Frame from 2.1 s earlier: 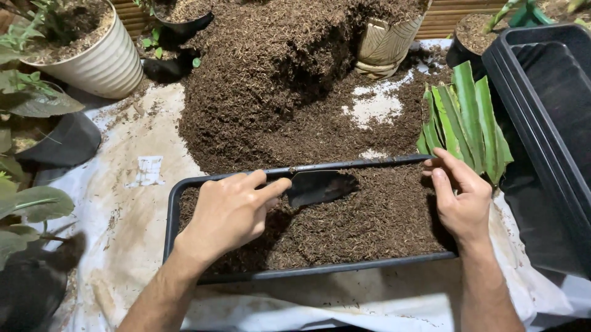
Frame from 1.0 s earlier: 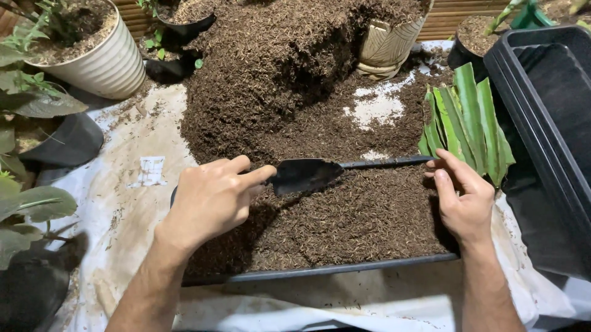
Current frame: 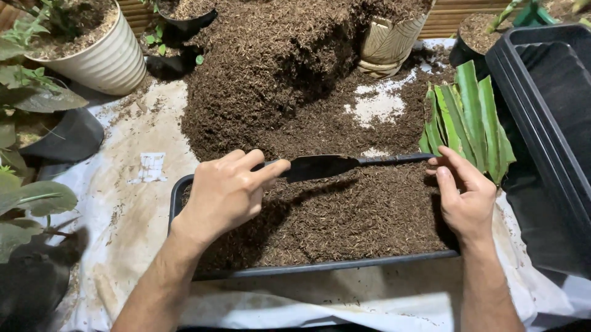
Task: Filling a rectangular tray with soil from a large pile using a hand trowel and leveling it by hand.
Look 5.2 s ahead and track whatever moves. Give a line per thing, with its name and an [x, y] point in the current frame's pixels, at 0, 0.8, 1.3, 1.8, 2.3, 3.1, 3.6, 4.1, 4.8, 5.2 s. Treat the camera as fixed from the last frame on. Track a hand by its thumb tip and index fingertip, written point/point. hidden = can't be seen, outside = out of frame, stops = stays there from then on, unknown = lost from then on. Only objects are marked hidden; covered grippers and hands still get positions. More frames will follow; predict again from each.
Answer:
black hand trowel: [309, 168] [302, 206] [305, 219] [306, 233] [317, 235] [341, 238] [335, 242] [344, 225] [329, 229] [339, 209]
left hand: [259, 174]/[286, 163] [245, 214]/[274, 202] [247, 230]/[277, 216] [247, 245]/[276, 231] [258, 248]/[284, 230] [302, 244]/[319, 230] [295, 250]/[313, 235] [306, 233]/[321, 216] [290, 240]/[307, 223] [311, 222]/[317, 202]

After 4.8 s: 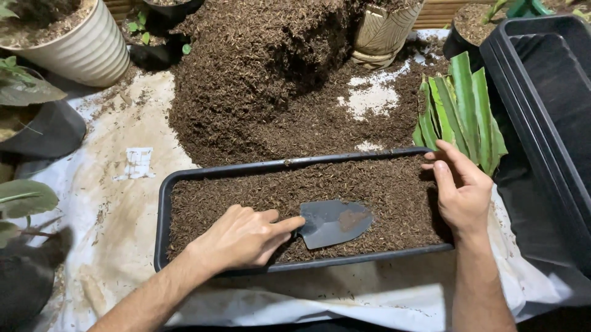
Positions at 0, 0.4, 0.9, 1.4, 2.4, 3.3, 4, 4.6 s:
black hand trowel: [325, 224] [335, 203] [320, 210] [326, 188] [330, 182] [311, 185] [295, 189] [327, 182]
left hand: [286, 235]/[303, 218] [307, 217]/[313, 197] [292, 225]/[299, 204] [297, 200]/[302, 185] [304, 192]/[310, 179] [282, 197]/[292, 181] [265, 204]/[275, 184] [300, 192]/[305, 178]

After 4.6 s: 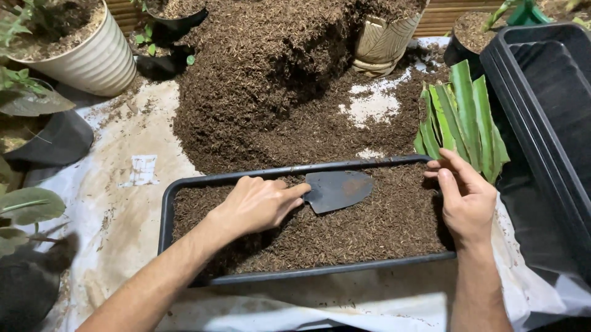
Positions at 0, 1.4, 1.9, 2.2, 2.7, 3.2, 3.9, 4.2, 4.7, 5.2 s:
black hand trowel: [327, 191] [291, 216] [306, 241] [292, 246] [229, 154] [214, 132] [248, 109] [256, 106] [263, 126] [263, 194]
black rectangular tray with soil: [308, 219] [308, 219] [308, 219] [315, 224] [327, 229] [322, 225] stops
left hand: [300, 201]/[305, 187] [259, 231]/[268, 211] [270, 250]/[282, 233] [256, 257]/[268, 240] [208, 179]/[213, 163] [200, 145]/[202, 148] [239, 121]/[239, 124] [247, 113]/[245, 112] [244, 138]/[247, 127] [232, 203]/[242, 190]
right hand: [441, 171]/[441, 149] [440, 171]/[439, 151] [437, 172]/[434, 153] [384, 166]/[374, 143] [373, 168]/[375, 171] [319, 109]/[316, 105] [294, 90]/[301, 83] [299, 86]/[306, 80] [315, 101]/[320, 88] [330, 178]/[324, 157]

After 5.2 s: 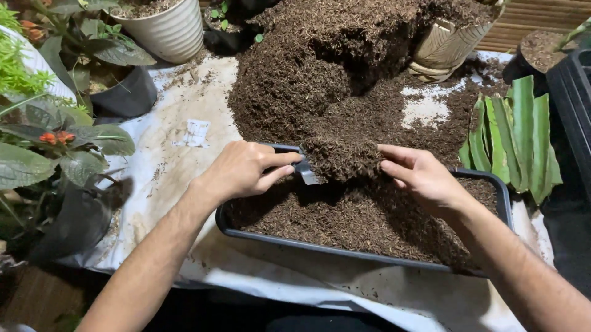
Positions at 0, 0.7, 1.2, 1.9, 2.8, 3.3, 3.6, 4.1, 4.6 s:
black hand trowel: [319, 166] [291, 169] [299, 170] [320, 172] [313, 164] [318, 157] [341, 162] [373, 156] [355, 173]
black rectangular tray with soil: [365, 208] [365, 208] [366, 212] [373, 210] [376, 210] [381, 202] [396, 213] [400, 216] [405, 215]
left hand: [291, 168]/[299, 160] [265, 173]/[274, 164] [274, 174]/[281, 164] [286, 190]/[298, 169] [281, 179]/[289, 161] [289, 179]/[292, 164] [307, 177]/[313, 163] [334, 166]/[341, 140] [319, 179]/[323, 159]
right hand: [382, 163]/[378, 143] [385, 163]/[373, 151] [384, 167]/[384, 166] [390, 165]/[389, 166] [392, 168]/[394, 167] [398, 156]/[399, 156] [415, 168]/[404, 162] [418, 168]/[411, 161] [420, 158]/[418, 166]

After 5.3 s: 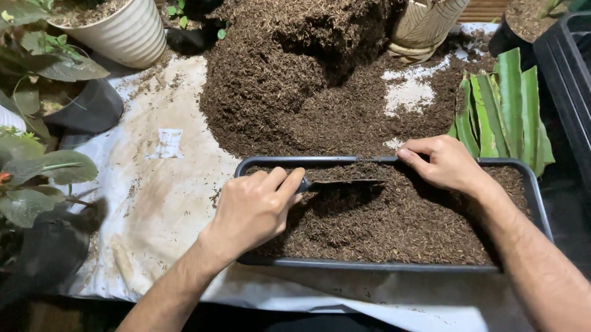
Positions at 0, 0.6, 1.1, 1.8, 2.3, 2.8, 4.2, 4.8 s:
black hand trowel: [334, 184] [339, 212] [354, 205] [343, 192] [353, 186] [333, 191] [344, 215] [338, 234]
left hand: [298, 194]/[301, 174] [299, 216]/[299, 196] [312, 211]/[331, 177] [306, 198]/[323, 186] [318, 193]/[331, 180] [298, 200]/[315, 186] [311, 223]/[322, 206] [302, 243]/[314, 227]

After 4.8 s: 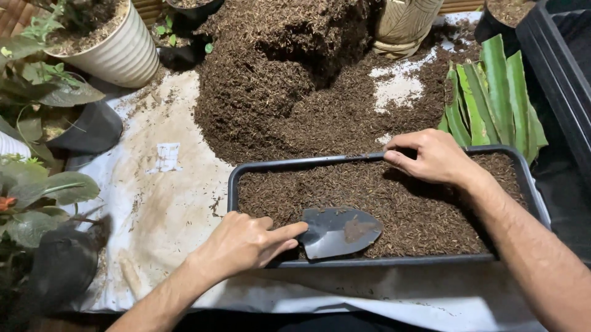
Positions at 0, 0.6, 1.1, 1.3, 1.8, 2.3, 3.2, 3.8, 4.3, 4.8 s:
black hand trowel: [330, 232] [320, 236] [249, 126] [253, 116] [272, 100] [304, 132] [307, 232] [298, 213] [325, 224] [356, 238]
left hand: [294, 243]/[305, 227] [284, 244]/[297, 230] [237, 140]/[237, 139] [244, 131]/[243, 130] [261, 108]/[261, 105] [277, 144]/[285, 130] [279, 244]/[287, 227] [260, 234]/[268, 217] [291, 242]/[293, 225] [324, 249]/[329, 231]
right hand: [385, 155]/[384, 151] [386, 148]/[385, 152] [335, 84]/[335, 81] [312, 86]/[310, 78] [313, 81]/[318, 73] [355, 102]/[353, 92] [381, 241]/[366, 227] [417, 174]/[406, 157] [422, 158]/[416, 144] [423, 145]/[417, 133]

